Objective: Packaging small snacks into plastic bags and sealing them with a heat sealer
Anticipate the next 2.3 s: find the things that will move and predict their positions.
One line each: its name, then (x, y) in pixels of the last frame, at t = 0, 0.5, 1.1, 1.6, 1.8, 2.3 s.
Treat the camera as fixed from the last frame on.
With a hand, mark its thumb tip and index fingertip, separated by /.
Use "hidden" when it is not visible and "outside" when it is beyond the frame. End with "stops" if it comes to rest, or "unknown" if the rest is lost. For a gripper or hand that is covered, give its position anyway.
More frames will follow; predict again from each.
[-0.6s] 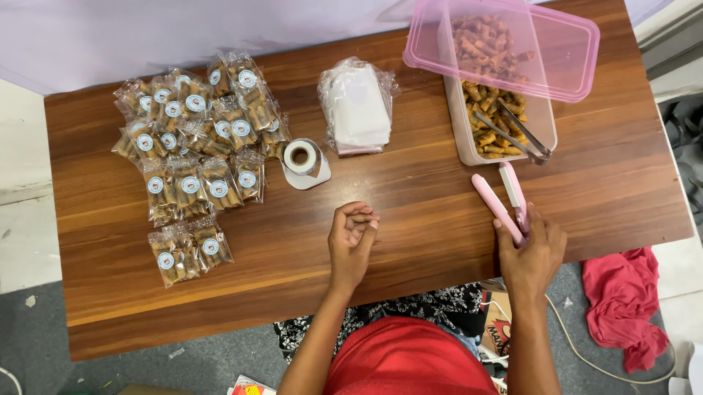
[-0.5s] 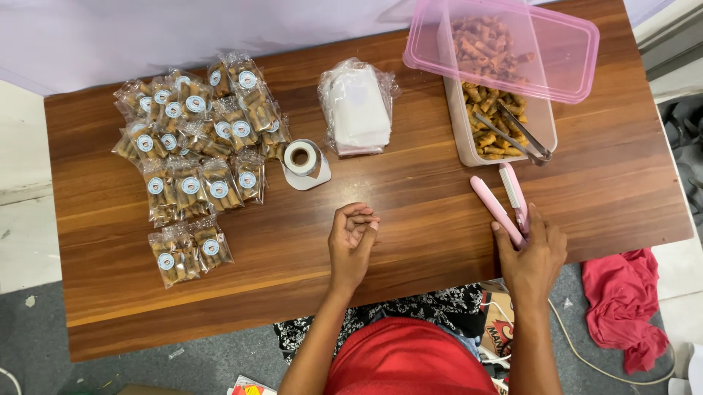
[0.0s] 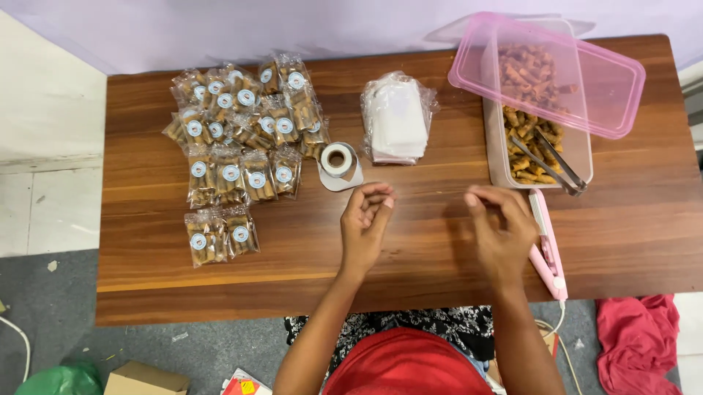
small clear plastic bag: hidden (399, 119) (443, 132) (416, 188) (422, 190) (425, 195)
left hand: (391, 200)/(387, 185) (400, 160)/(395, 129) (404, 168)/(408, 166) (419, 172)/(420, 167) (419, 177)/(419, 175) (425, 183)/(417, 189)
right hand: (465, 193)/(472, 190) (421, 124)/(430, 127) (453, 140)/(452, 135) (414, 192)/(419, 182) (428, 188)/(432, 177) (433, 186)/(443, 167)

